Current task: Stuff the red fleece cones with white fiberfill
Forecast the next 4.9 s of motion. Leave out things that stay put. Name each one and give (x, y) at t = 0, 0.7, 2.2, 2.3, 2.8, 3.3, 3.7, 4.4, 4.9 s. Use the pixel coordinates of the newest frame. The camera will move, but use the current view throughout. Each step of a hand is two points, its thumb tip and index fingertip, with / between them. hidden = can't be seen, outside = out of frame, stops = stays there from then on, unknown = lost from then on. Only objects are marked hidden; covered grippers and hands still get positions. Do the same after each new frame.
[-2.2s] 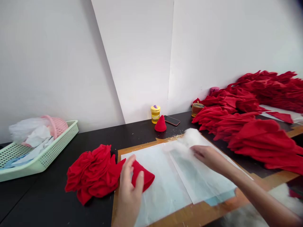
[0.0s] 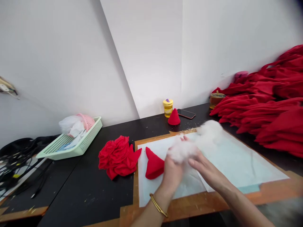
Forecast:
red fleece cone: (154, 165) (155, 155) (174, 173) (174, 178) (160, 179) (164, 180) (162, 175) (159, 167) (149, 166)
small tuft of white fiberfill: (183, 151) (169, 172) hidden (182, 209) (168, 208) (173, 216) (174, 207) (166, 182) (161, 170)
left hand: (186, 154)/(184, 148) (159, 156)/(161, 154) (181, 191)/(182, 176) (162, 180)/(144, 163) (164, 166)/(153, 153) (173, 176)/(159, 154) (171, 171)/(163, 160) (165, 163)/(155, 155) (153, 158)/(147, 153)
right hand: (184, 163)/(182, 142) (170, 172)/(167, 172) (171, 171)/(169, 176) (172, 170)/(171, 175) (173, 191)/(161, 176) (177, 176)/(168, 173) (171, 176)/(162, 170) (161, 170)/(161, 168) (157, 174)/(155, 165)

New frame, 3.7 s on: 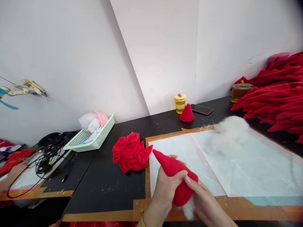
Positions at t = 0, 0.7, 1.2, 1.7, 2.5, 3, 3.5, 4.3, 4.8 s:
red fleece cone: (175, 174) (172, 166) (161, 163) (163, 165) (163, 164) (156, 161) (165, 169) (167, 177) (172, 181)
small tuft of white fiberfill: (189, 208) (179, 181) (174, 168) hidden hidden (163, 172) (171, 181) hidden hidden
left hand: (185, 170)/(176, 158) (178, 161)/(167, 152) (164, 155)/(158, 150) (169, 160)/(157, 150) (163, 161)/(160, 150) (150, 153)/(158, 151) (162, 160)/(166, 165) (164, 172)/(164, 159) (184, 191)/(172, 164)
right hand: (185, 175)/(175, 168) (174, 169)/(173, 166) (170, 172)/(167, 162) (174, 175)/(166, 168) (170, 176)/(166, 183) (176, 186)/(164, 175) (175, 176)/(171, 179) unknown

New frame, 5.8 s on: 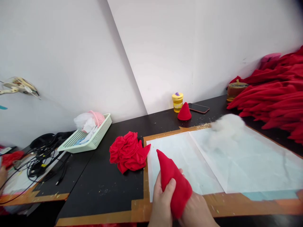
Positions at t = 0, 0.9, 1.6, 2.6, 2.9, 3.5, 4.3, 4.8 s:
red fleece cone: (173, 180) (160, 171) (171, 166) (169, 170) (161, 169) (163, 167) (162, 178) (166, 182)
left hand: (172, 176)/(172, 166) (159, 170)/(161, 157) (162, 177)/(158, 174) (165, 185)/(157, 163) (161, 165)/(157, 156) (170, 168)/(153, 153) (153, 162)/(157, 162) (170, 171)/(169, 167)
right hand: (178, 196)/(166, 184) (182, 185)/(179, 165) (184, 174)/(191, 186) (182, 175)/(181, 181) (177, 180)/(175, 173) (186, 173)/(182, 165) (183, 184)/(180, 179) (175, 182)/(171, 184)

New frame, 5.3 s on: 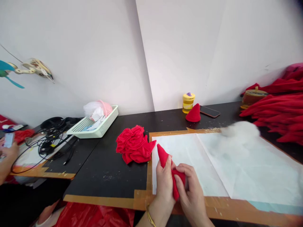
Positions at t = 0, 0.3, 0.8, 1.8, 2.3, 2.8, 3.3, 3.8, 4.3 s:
red fleece cone: (172, 172) (170, 167) (178, 171) (182, 172) (184, 170) (182, 169) (168, 161) (165, 161) (163, 170)
small tuft of white fiberfill: hidden (181, 181) hidden hidden (185, 188) (185, 187) (177, 181) (169, 174) hidden
right hand: (179, 175)/(176, 170) (187, 169)/(184, 157) (180, 176)/(186, 178) (184, 168)/(176, 157) (186, 163)/(182, 164) (185, 163)/(179, 164) (173, 182)/(175, 155) (176, 175)/(175, 161) (181, 189)/(176, 174)

